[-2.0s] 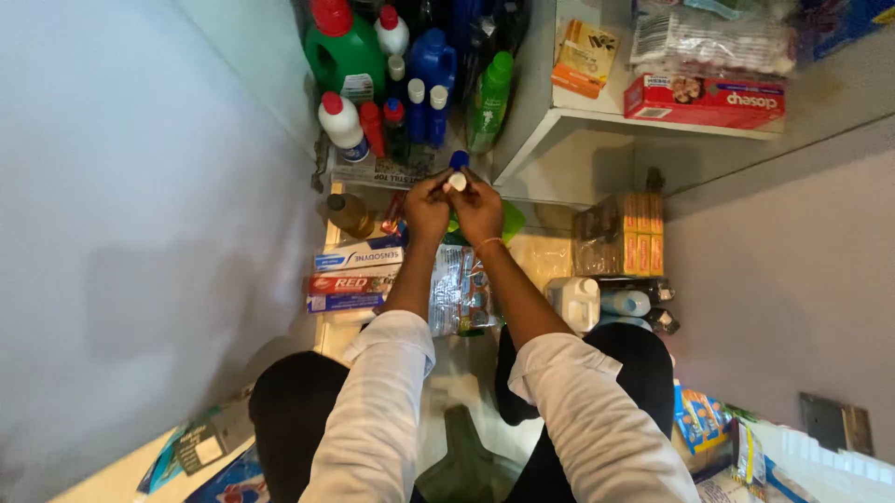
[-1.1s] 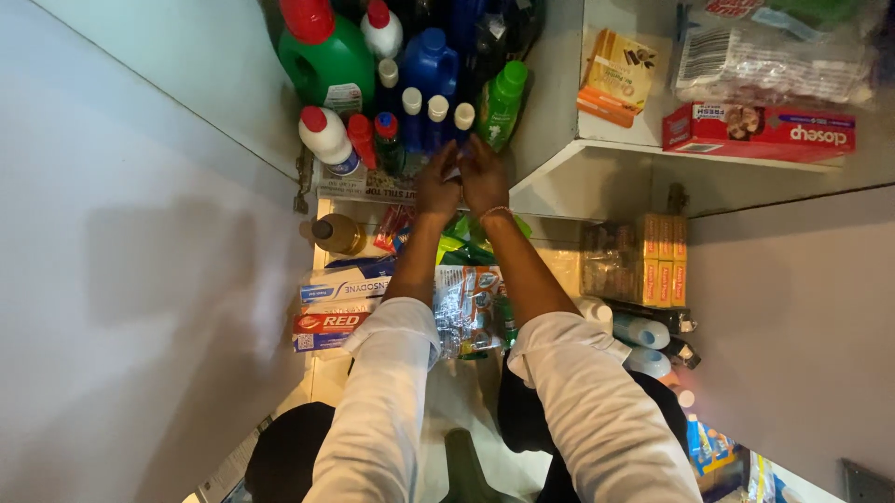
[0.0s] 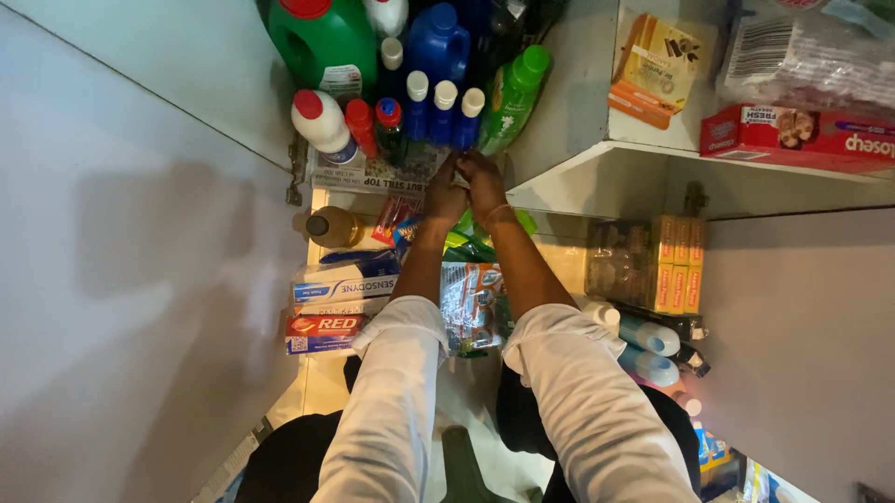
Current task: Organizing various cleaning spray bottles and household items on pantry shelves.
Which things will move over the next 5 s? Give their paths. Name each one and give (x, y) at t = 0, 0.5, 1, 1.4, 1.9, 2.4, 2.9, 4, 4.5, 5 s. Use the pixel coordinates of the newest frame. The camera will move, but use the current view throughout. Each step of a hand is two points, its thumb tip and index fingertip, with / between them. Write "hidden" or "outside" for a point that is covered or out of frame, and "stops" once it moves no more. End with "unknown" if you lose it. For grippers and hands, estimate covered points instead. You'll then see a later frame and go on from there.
light blue air freshener can: (650, 367) (650, 367) (650, 367) (650, 367) (650, 367) (650, 367) (650, 367) (650, 367) (693, 392) (751, 425)
left hand: (460, 185)/(458, 147) (465, 193)/(461, 154) (442, 170)/(441, 160) (453, 307)/(449, 285) (434, 325)/(441, 303) (514, 343)/(523, 330) (525, 321)/(540, 312) (756, 427)/(764, 414) (725, 399)/(727, 384) (711, 389)/(725, 373)
right hand: (462, 160)/(456, 149) (464, 162)/(458, 145) (451, 175)/(440, 165) (468, 302)/(450, 271) (528, 336)/(520, 310) (542, 367)/(543, 352) (551, 360)/(548, 340) (738, 423)/(744, 410) (668, 378)/(684, 364) (755, 435)/(804, 422)

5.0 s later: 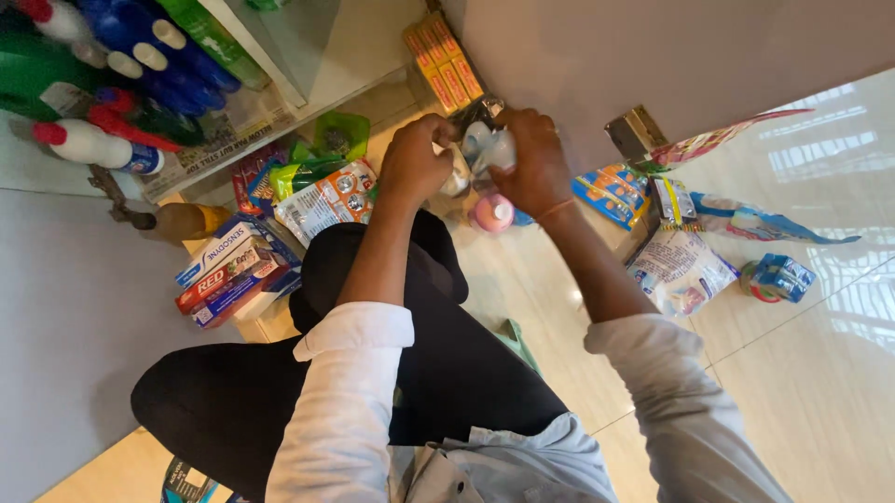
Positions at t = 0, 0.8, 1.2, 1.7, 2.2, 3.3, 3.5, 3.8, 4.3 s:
light blue air freshener can: (491, 158) (236, 101) (210, 145) (224, 179) (194, 191) (207, 197) (205, 197) (201, 187) (219, 156)
left hand: (449, 154)/(449, 133) (256, 124)/(174, 97) (212, 186)/(131, 154) (137, 206)/(89, 155) (135, 215)/(64, 174) (138, 217)/(41, 185) (137, 216)/(45, 184) (127, 210)/(70, 163) (112, 206)/(114, 148)
right hand: (500, 162)/(500, 122) (219, 126)/(200, 31) (174, 154)/(143, 100) (187, 175)/(156, 132) (178, 226)/(137, 160) (178, 195)/(150, 170) (183, 198)/(150, 176) (158, 204)/(147, 173) (163, 194)/(192, 138)

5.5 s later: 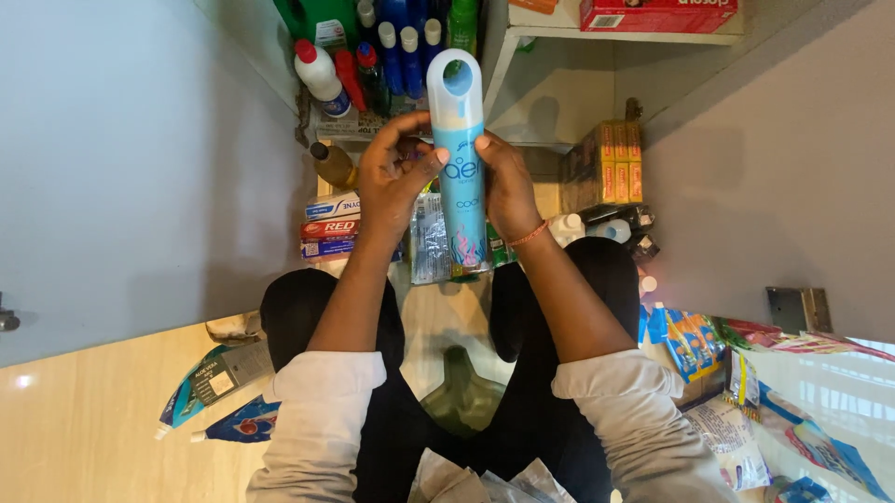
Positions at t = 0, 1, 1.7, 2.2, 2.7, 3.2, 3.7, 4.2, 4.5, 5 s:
light blue air freshener can: (460, 162) (446, 166) (451, 176) (444, 186) (449, 187) (452, 182) (446, 188) (445, 179) (435, 157) (446, 171)
left hand: (445, 155)/(431, 118) (429, 139)/(429, 126) (443, 146)/(426, 139) (435, 147)/(423, 139) (448, 158)/(426, 132) (446, 162)/(432, 123) (441, 161)/(430, 127) (445, 165)/(427, 128) (445, 160)/(411, 115) (455, 168)/(424, 115)
right hand: (485, 135)/(450, 134) (457, 151)/(444, 142) (459, 146)/(450, 128) (474, 140)/(450, 136) (435, 182)/(443, 131) (434, 179)/(450, 125) (428, 186)/(445, 132) (433, 187)/(443, 140) stops

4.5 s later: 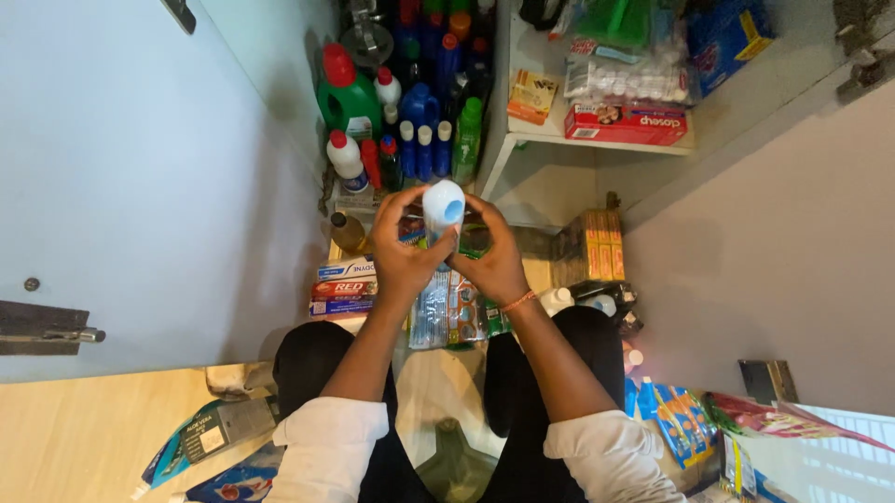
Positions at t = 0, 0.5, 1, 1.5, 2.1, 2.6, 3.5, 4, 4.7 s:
light blue air freshener can: (443, 224) (452, 236) (441, 237) (444, 250) (465, 254) (454, 197) (454, 166) (458, 172) (473, 158)
left hand: (453, 227)/(426, 189) (461, 234)/(437, 190) (450, 234)/(426, 196) (448, 259)/(441, 230) (464, 262)/(458, 229) (457, 198)/(449, 172) (452, 170)/(451, 138) (449, 191)/(456, 147) (455, 168)/(459, 140)
right hand: (445, 247)/(461, 196) (443, 244)/(465, 209) (450, 247)/(463, 207) (449, 262)/(445, 226) (461, 262)/(466, 241) (458, 189)/(449, 168) (459, 163)/(452, 142) (470, 172)/(464, 138) (505, 161)/(492, 144)

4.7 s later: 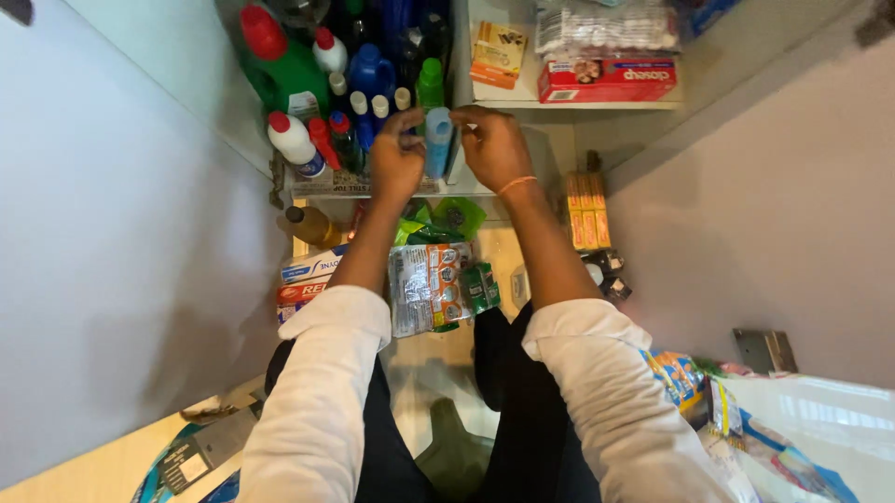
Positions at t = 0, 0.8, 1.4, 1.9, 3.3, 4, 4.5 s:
light blue air freshener can: (593, 274) (590, 270) (589, 268) (585, 266) (411, 170) (411, 158) (397, 174)
left hand: (419, 142)/(420, 111) (624, 282)/(629, 272) (591, 270)/(589, 265) (584, 265)/(583, 259) (415, 163)/(392, 122) (408, 168)/(355, 108) (415, 163)/(375, 133)
right hand: (471, 130)/(454, 112) (648, 304)/(646, 292) (576, 275)/(597, 261) (586, 265)/(606, 251) (407, 210)/(406, 158) (402, 201)/(420, 155) (386, 215)/(408, 169)

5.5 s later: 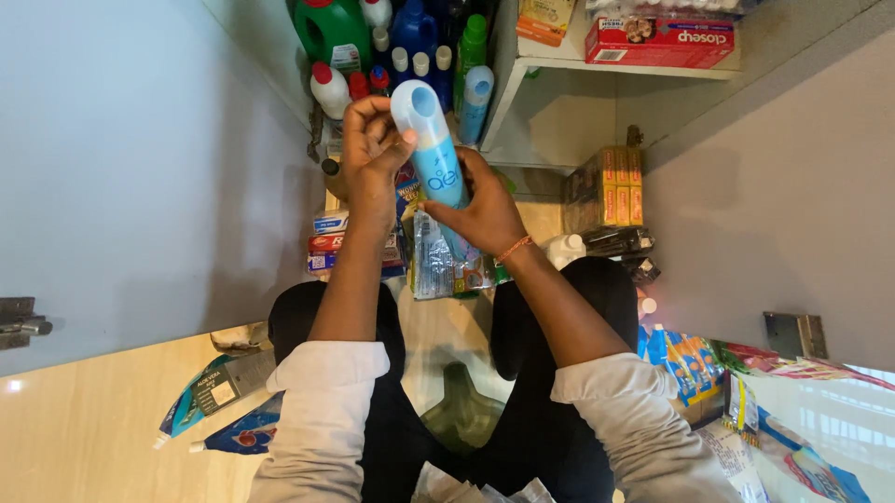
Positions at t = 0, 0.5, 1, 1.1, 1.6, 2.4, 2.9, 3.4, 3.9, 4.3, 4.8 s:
light blue air freshener can: (434, 161) (434, 167) (433, 170) (434, 170) (440, 174) (449, 172) (453, 167) (452, 173) (454, 175) (448, 170) (451, 166)
left hand: (412, 134)/(388, 105) (429, 140)/(411, 120) (424, 150)/(416, 135) (428, 151)/(418, 135) (413, 143)/(409, 112) (431, 162)/(444, 109) (438, 155)/(442, 114) (449, 167)/(445, 112) (475, 188)/(446, 126) (462, 178)/(437, 124) (447, 184)/(442, 121)
right hand: (423, 208)/(442, 151) (420, 213)/(445, 156) (422, 218)/(443, 161) (421, 217)/(444, 158) (422, 206)/(443, 150) (440, 195)/(448, 146) (435, 191)/(453, 146) (434, 191)/(450, 147) (436, 195)/(457, 147) (444, 195)/(455, 147) (442, 200)/(455, 141)

